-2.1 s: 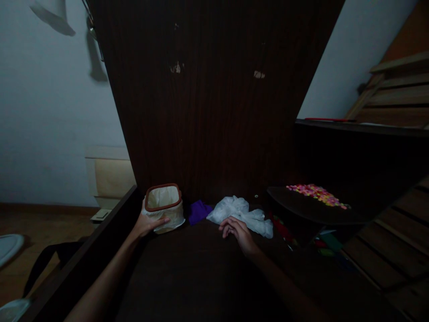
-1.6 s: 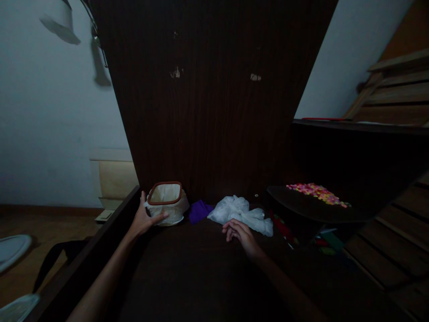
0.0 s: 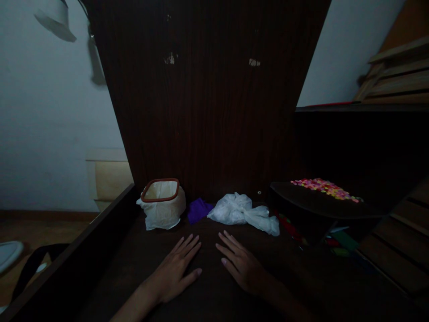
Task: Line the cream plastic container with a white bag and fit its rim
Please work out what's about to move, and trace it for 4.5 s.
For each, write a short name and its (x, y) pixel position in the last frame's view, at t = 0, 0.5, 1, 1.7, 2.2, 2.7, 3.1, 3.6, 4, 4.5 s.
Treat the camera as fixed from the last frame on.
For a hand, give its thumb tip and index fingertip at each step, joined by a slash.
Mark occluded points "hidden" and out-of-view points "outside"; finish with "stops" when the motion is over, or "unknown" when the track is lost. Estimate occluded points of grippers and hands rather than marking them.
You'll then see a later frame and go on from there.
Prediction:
cream plastic container: (164, 204) (164, 204) (164, 204) (164, 204) (164, 204) (164, 204) (164, 204) (164, 208) (188, 222) (220, 251)
brown plastic rim: (160, 190) (160, 190) (160, 190) (160, 190) (160, 190) (160, 190) (160, 190) (161, 193) (185, 205) (218, 233)
white plastic bag: (162, 209) (162, 209) (162, 209) (162, 209) (162, 209) (162, 209) (162, 209) (166, 213) (189, 229) (220, 259)
left hand: (199, 273)/(205, 244) (199, 273)/(205, 243) (200, 274)/(206, 244) (200, 273)/(206, 244) (200, 274)/(206, 245) (195, 260)/(202, 243) (166, 206)/(165, 191) (161, 208)/(162, 206) (185, 226)/(187, 225) (221, 259)/(226, 259)
right hand: (224, 261)/(214, 246) (224, 256)/(218, 245) (221, 275)/(212, 248) (221, 274)/(212, 248) unknown

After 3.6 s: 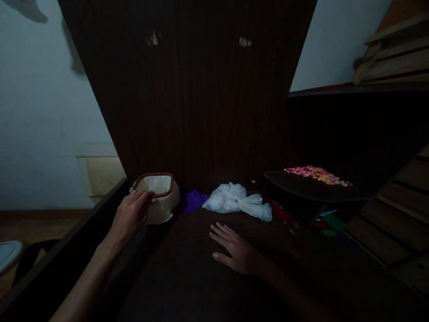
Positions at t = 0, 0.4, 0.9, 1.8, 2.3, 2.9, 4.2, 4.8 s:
cream plastic container: (158, 200) (180, 212) (212, 237) (212, 239) stops
brown plastic rim: (153, 185) (176, 195) (209, 220) (194, 203) (124, 226) (127, 250) (133, 261) (133, 261)
white plastic bag: (159, 205) (180, 218) (212, 245) (207, 248) (199, 246) (202, 244) (212, 224) (204, 219)
left hand: (153, 200)/(155, 199) (176, 216)/(178, 214) (212, 245)/(217, 244) (197, 226)/(200, 220) (134, 256)/(133, 245) (124, 277)/(131, 267) (164, 237)/(167, 238) (217, 252)/(196, 188)
right hand: (212, 258)/(207, 234) (219, 231)/(216, 211) (222, 265)/(219, 199) (219, 261)/(219, 206) (225, 268)/(223, 200) (234, 262)/(222, 226) (247, 212)/(241, 186) (206, 219)/(195, 202)

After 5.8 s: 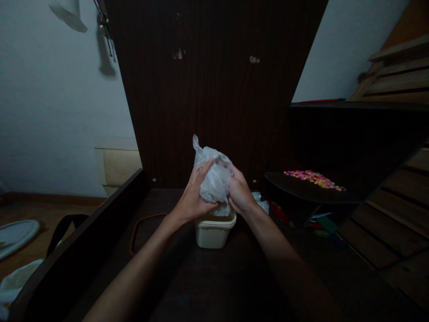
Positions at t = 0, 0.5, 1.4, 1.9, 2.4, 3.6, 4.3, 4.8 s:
white plastic bag: (214, 177) (202, 170) (174, 174) (177, 189) (176, 189) (170, 187) stops
white plastic bag: (259, 202) (259, 202) (259, 202) (233, 191) (236, 194) (210, 199) (220, 210) (217, 207)
left hand: (220, 200)/(215, 160) (203, 175)/(202, 169) (171, 174)/(173, 175) (177, 189)/(173, 185) (173, 186)/(167, 182) (213, 218)/(206, 184) (211, 204)/(216, 200) (216, 199)/(220, 189)
right hand: (215, 170)/(212, 163) (203, 161)/(196, 158) (234, 163)/(227, 160) (238, 190)/(235, 187) (239, 194)/(237, 195) (213, 211)/(206, 208) (228, 207)/(222, 207) (223, 186)/(219, 188)

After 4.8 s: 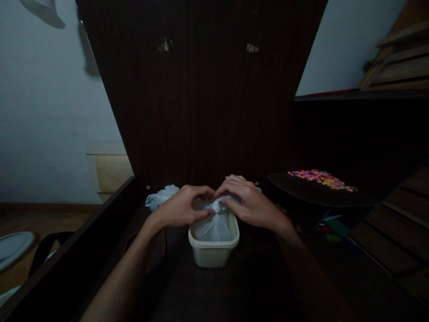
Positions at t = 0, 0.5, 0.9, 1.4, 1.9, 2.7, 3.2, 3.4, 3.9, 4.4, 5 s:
left hand: (214, 213)/(218, 200) (216, 205)/(214, 196) (217, 206)/(215, 200) (211, 207)/(215, 198) (211, 211)/(215, 205) (212, 210)/(208, 202) (211, 213)/(207, 203) (211, 211)/(206, 200) (215, 207)/(205, 197) (212, 203)/(202, 193) (210, 202)/(201, 192)
right hand: (222, 198)/(217, 201) (222, 198)/(218, 200) (219, 207)/(217, 205) (223, 203)/(223, 203) (220, 212)/(218, 207) (219, 211)/(219, 208) (220, 214)/(224, 212) (221, 214)/(224, 212) (220, 210)/(220, 210) (220, 210)/(221, 207) (221, 213)/(223, 210)

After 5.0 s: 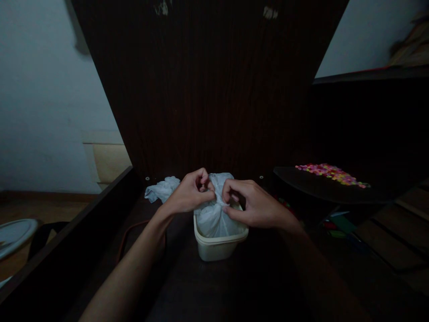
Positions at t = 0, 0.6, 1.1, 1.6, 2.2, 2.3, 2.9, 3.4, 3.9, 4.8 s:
white plastic bag: (217, 213) (216, 214) (217, 215) (217, 216) (217, 217) (217, 216) (217, 218) (216, 220) (217, 221) (220, 221)
left hand: (213, 196)/(204, 184) (214, 196)/(202, 185) (214, 202)/(205, 189) (214, 203)/(205, 191) (214, 201)/(204, 192) (213, 201)/(205, 194) (211, 199)/(205, 199) (214, 201)/(214, 198) (219, 210)/(222, 201) (210, 197)/(214, 198)
right hand: (225, 208)/(228, 205) (222, 211)/(227, 206) (225, 220)/(228, 214) (225, 214)/(229, 212) (219, 209)/(229, 211) (220, 210)/(228, 211) (224, 222)/(236, 223) (217, 207)/(227, 213) (218, 212)/(226, 215) (236, 215)/(243, 218)

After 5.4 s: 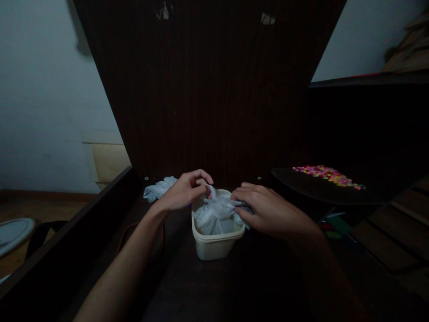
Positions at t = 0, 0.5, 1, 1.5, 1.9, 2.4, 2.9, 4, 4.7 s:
white plastic bag: (218, 214) (226, 181) (218, 192) (213, 180) (221, 196) (226, 167) (218, 185) (213, 182) (216, 214)
left hand: (211, 190)/(213, 186) (215, 195)/(217, 175) (225, 195)/(223, 183) (225, 185)/(221, 164) (223, 220)/(222, 198) (229, 225)/(226, 218) (198, 190)/(210, 172) (190, 157)/(182, 142) (182, 250)/(194, 239)
right hand: (236, 209)/(234, 210) (252, 166)/(256, 161) (244, 187)/(250, 192) (216, 194)/(215, 198) (225, 181)/(221, 180) (223, 191)/(220, 172) (234, 187)/(226, 166) (238, 172)/(241, 165) (261, 207)/(259, 205)

